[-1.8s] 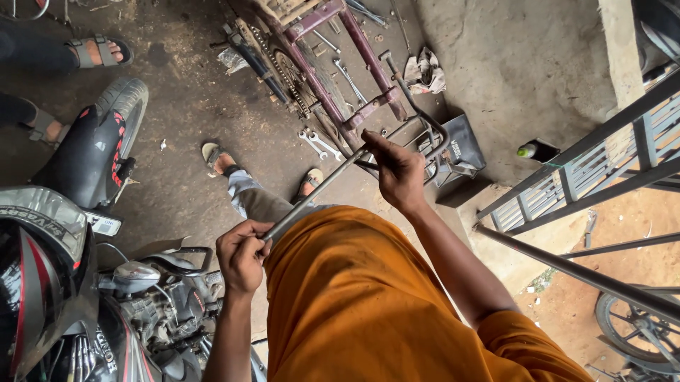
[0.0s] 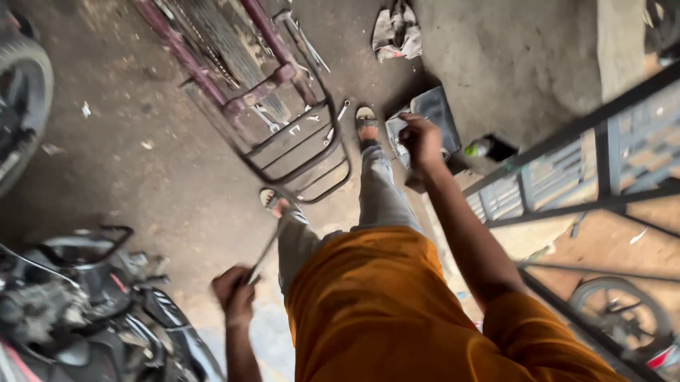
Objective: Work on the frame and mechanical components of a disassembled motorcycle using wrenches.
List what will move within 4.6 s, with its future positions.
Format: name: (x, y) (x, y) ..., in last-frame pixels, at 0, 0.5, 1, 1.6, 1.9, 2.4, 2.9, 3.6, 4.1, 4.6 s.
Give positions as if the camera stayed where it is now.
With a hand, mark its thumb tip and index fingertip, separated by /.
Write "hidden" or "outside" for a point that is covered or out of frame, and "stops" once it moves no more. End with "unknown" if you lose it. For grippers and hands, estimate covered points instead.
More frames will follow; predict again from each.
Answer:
long steel axle bolt: (268, 246) (293, 220) (307, 206) (313, 143) (316, 140) (321, 138) (328, 146) (327, 69) (309, 64) (293, 51)
right hand: (413, 120)/(402, 116) (314, 118)/(312, 118) (285, 125)/(285, 126) (317, 108)/(307, 107) (322, 110)/(313, 109) (329, 105)/(320, 103) (335, 117)/(331, 118) (352, 65)/(354, 71) (329, 57)/(326, 51) (278, 95)/(273, 89)

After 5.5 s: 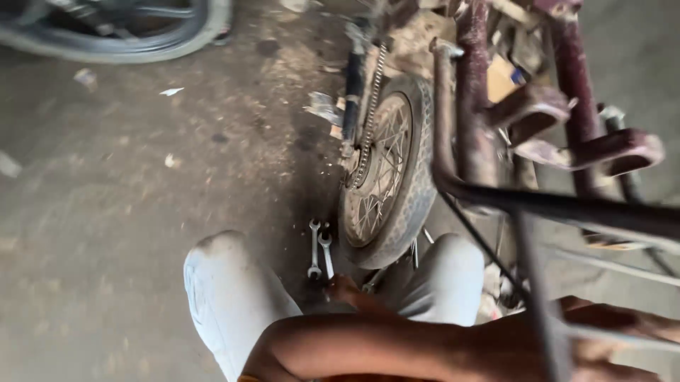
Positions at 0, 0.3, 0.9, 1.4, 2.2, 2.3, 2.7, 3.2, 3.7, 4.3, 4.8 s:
large open-ended wrench: (327, 258) (327, 258) (334, 240) (328, 197) (338, 170) (335, 182) (343, 163) (351, 165) (352, 174) (328, 257) (330, 262)
black shock absorber: (353, 90) (353, 90) (353, 90) (353, 90) (353, 90) (353, 90) (353, 90) (353, 90) (353, 90) (404, 61) (411, 63)
right hand: (323, 288)/(330, 287) (325, 282)/(339, 278) (325, 282)/(338, 277) (321, 248)/(310, 248) (320, 212)/(324, 212) (320, 216)/(315, 226) (330, 195)/(321, 197) (333, 204)/(325, 202) (318, 196)/(321, 193) (312, 274)/(311, 291) (314, 274)/(312, 294)

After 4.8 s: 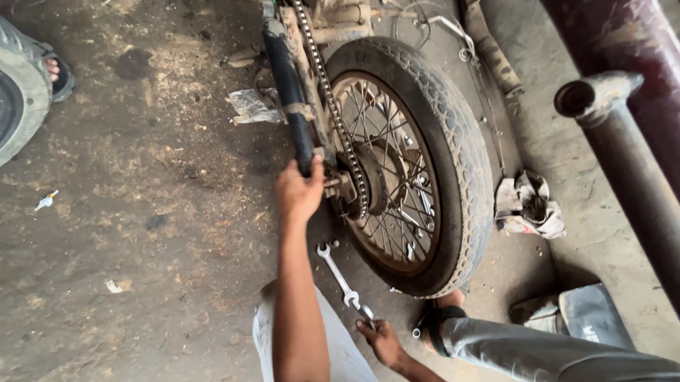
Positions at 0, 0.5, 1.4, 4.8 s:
large open-ended wrench: (369, 317) (349, 307) (352, 325) (352, 325)
black shock absorber: (293, 101) (249, 125) (218, 181) (466, 296)
left hand: (318, 156)/(312, 165) (283, 172)/(291, 185) (271, 206)/(278, 218) (484, 129)/(464, 123)
right hand: (357, 320)/(371, 339) (345, 309)/(351, 302) (335, 141)/(345, 153) (426, 292)/(420, 299)

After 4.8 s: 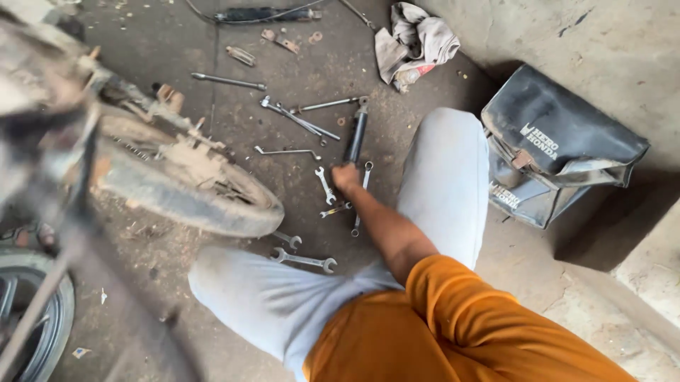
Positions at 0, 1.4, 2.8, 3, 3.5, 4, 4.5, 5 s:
large open-ended wrench: (304, 260) (339, 198) (230, 149) (231, 146) (237, 140) (256, 146) (250, 147) (231, 162)
left hand: (5, 151)/(16, 146) (123, 203)/(131, 199) (198, 164)/(205, 162) (200, 162)/(205, 158) (204, 157)/(213, 158) (106, 139)/(137, 141) (107, 138)/(134, 143) (106, 148)/(132, 151)
right hand: (332, 164)/(342, 169) (334, 206)/(341, 202) (228, 183)/(233, 181) (233, 177)/(236, 175) (243, 172)/(241, 176) (245, 160)/(268, 165) (239, 160)/(260, 172) (224, 170)/(244, 192)

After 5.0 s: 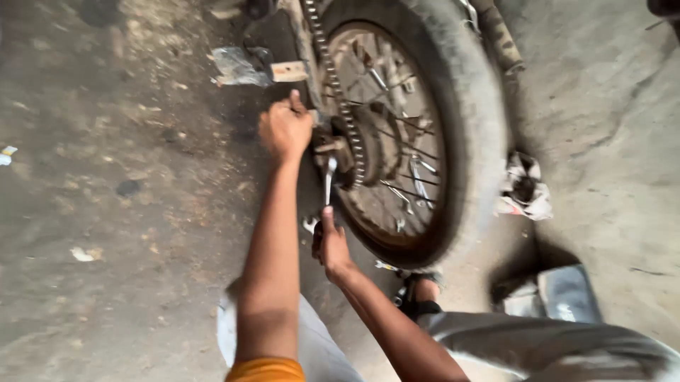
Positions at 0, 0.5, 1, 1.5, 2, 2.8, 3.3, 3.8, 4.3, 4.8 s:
large open-ended wrench: (328, 194) (330, 203) (320, 214) (318, 196) (340, 210) (327, 216) (323, 205) (348, 211) (326, 219) (331, 210)
left hand: (290, 87)/(292, 105) (302, 94)/(301, 111) (296, 100)/(296, 118) (302, 104)/(296, 126) (300, 101)/(299, 125) (304, 105)/(304, 131) (306, 106)/(304, 129) (305, 107)/(302, 130) (304, 111)/(300, 134) (301, 112)/(297, 134)
right hand: (331, 203)/(323, 232) (326, 217)/(326, 244) (310, 227)/(307, 249) (306, 194)/(302, 215) (335, 239)/(338, 259) (316, 227)/(312, 236) (310, 214)/(301, 224) (351, 252)/(350, 251) (316, 239)/(321, 241) (327, 234)/(330, 232)

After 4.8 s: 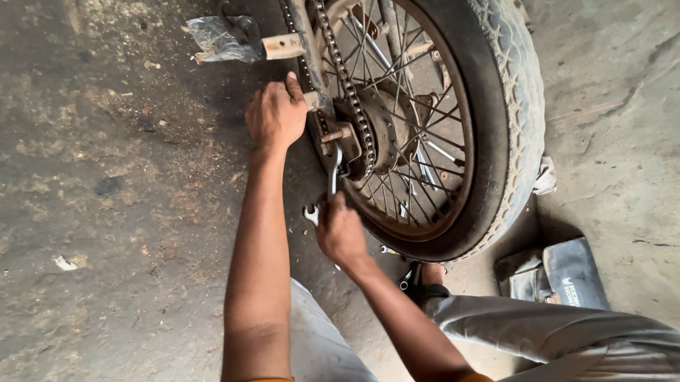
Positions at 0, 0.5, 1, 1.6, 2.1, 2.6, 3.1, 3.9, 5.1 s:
large open-ended wrench: (333, 186) (338, 203) (329, 188) (352, 209) (342, 282) (323, 293) stops
left hand: (292, 75)/(289, 100) (295, 77)/(292, 101) (298, 79)/(294, 102) (297, 72)/(293, 94) (329, 154)/(315, 137) (327, 134)/(316, 130) (324, 148)/(319, 137) (322, 152)/(322, 146) (321, 144)/(318, 133)
right hand: (328, 208)/(332, 206) (332, 219)/(338, 220) (320, 201)/(326, 198) (357, 227)/(357, 236) (344, 276)/(348, 271) (446, 249)/(444, 240) (435, 223)/(474, 188) (434, 222)/(475, 184) (434, 221)/(478, 182)

